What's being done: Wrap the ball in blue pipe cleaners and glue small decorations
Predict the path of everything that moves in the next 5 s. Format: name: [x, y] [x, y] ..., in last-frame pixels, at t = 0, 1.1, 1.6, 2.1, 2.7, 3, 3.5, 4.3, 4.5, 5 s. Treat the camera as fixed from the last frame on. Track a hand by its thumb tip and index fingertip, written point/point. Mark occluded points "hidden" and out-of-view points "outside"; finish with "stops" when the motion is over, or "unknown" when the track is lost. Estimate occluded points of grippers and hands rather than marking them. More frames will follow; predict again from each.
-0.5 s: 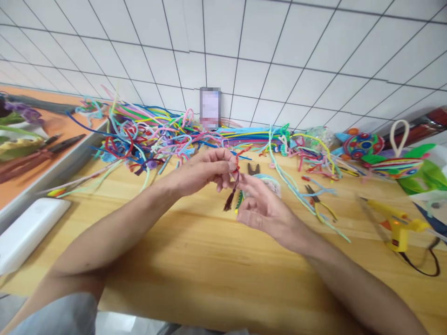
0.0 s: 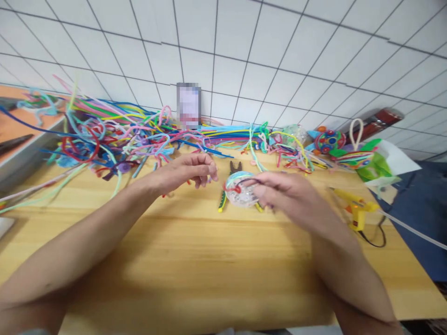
red cord with dark tassel: [239, 189] [313, 177] stops
light blue tasseled ornament: hidden hidden hidden hidden [274, 142] [287, 135] [295, 126] [334, 167] [326, 176] hidden
left hand: [216, 171]/[210, 175] [200, 169]/[188, 173] [200, 171]/[189, 175] [199, 169]/[190, 173] stops
right hand: [253, 188]/[245, 191] [326, 153]/[324, 159] unknown

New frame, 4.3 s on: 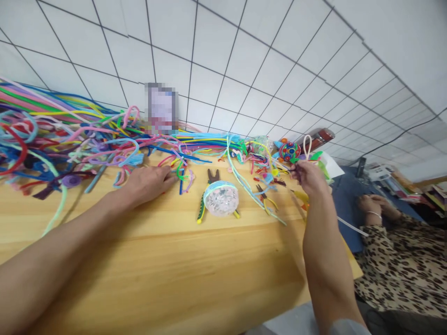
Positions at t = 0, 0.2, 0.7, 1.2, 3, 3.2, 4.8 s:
light blue tasseled ornament: [294, 174] [288, 182] hidden hidden hidden hidden hidden
right hand: [296, 161]/[297, 166] [286, 169]/[290, 175] [271, 155]/[271, 157] [248, 148]/[246, 151] unknown

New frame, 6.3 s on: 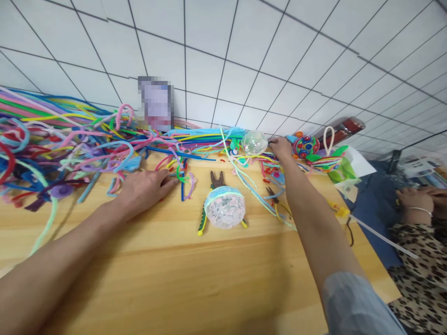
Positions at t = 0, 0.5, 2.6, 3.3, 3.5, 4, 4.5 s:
bundle of straight multicolored pipe cleaners: [203, 139] [203, 139] [207, 141] [225, 127] [218, 135] [224, 137] [219, 139]
right hand: [270, 145]/[269, 143] [293, 129]/[293, 130] [222, 145]/[217, 135] [247, 136]/[246, 132] [240, 143]/[237, 136] [243, 147]/[242, 134] [254, 195]/[252, 186]

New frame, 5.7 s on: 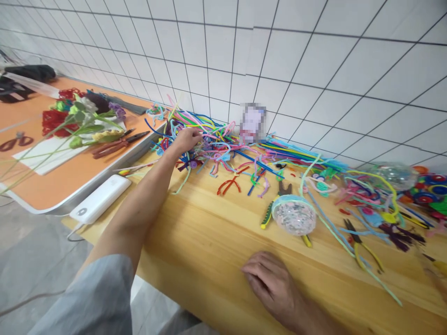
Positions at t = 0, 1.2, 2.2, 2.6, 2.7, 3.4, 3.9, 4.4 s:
purple and blue tasseled ornament bunch: hidden hidden [209, 111] [293, 131] [328, 141] [417, 226] stops
small purple tasseled ornament: hidden hidden hidden hidden hidden hidden [197, 161] [194, 150]
left hand: [201, 139]/[200, 142] [201, 164]/[204, 158] [214, 93]/[200, 101] [319, 115]/[295, 123] [362, 122]/[337, 133] [308, 158]/[300, 157] [199, 163]/[200, 158] [196, 148]/[191, 149]

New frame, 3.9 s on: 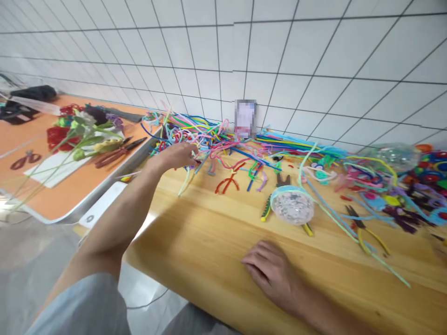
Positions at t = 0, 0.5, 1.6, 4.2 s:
small purple tasseled ornament: [193, 162] [189, 151] [226, 178] hidden
pale green pipe cleaner: [186, 180] [188, 173] [218, 196] [192, 176]
left hand: [196, 163]/[196, 159] [190, 149]/[186, 150] [224, 175]/[228, 173] [157, 138]/[160, 140]
right hand: [246, 262]/[243, 267] [248, 262]/[243, 267] [226, 167]/[225, 179] unknown

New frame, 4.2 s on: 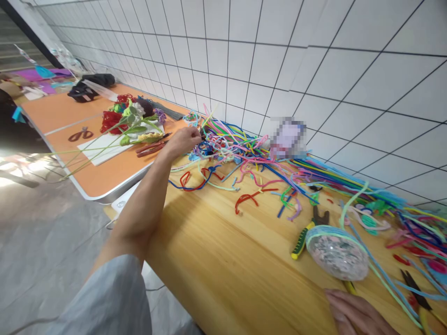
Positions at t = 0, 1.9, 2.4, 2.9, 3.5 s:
small blue tasseled ornament: hidden hidden [198, 148] [190, 136] [346, 256]
left hand: [198, 141]/[199, 142] [191, 148]/[195, 148] [195, 152]/[197, 154] [187, 125]/[186, 128] [339, 259]/[330, 257]

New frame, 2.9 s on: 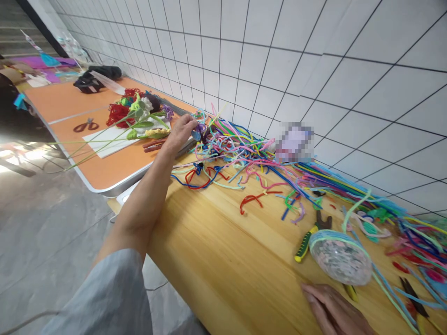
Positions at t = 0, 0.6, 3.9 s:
small blue tasseled ornament: [199, 134] [357, 260] hidden
left hand: [196, 123]/[195, 126] [350, 263]/[340, 261] [209, 128]/[207, 126]
right hand: [313, 297]/[302, 290] [350, 307]/[331, 259] unknown

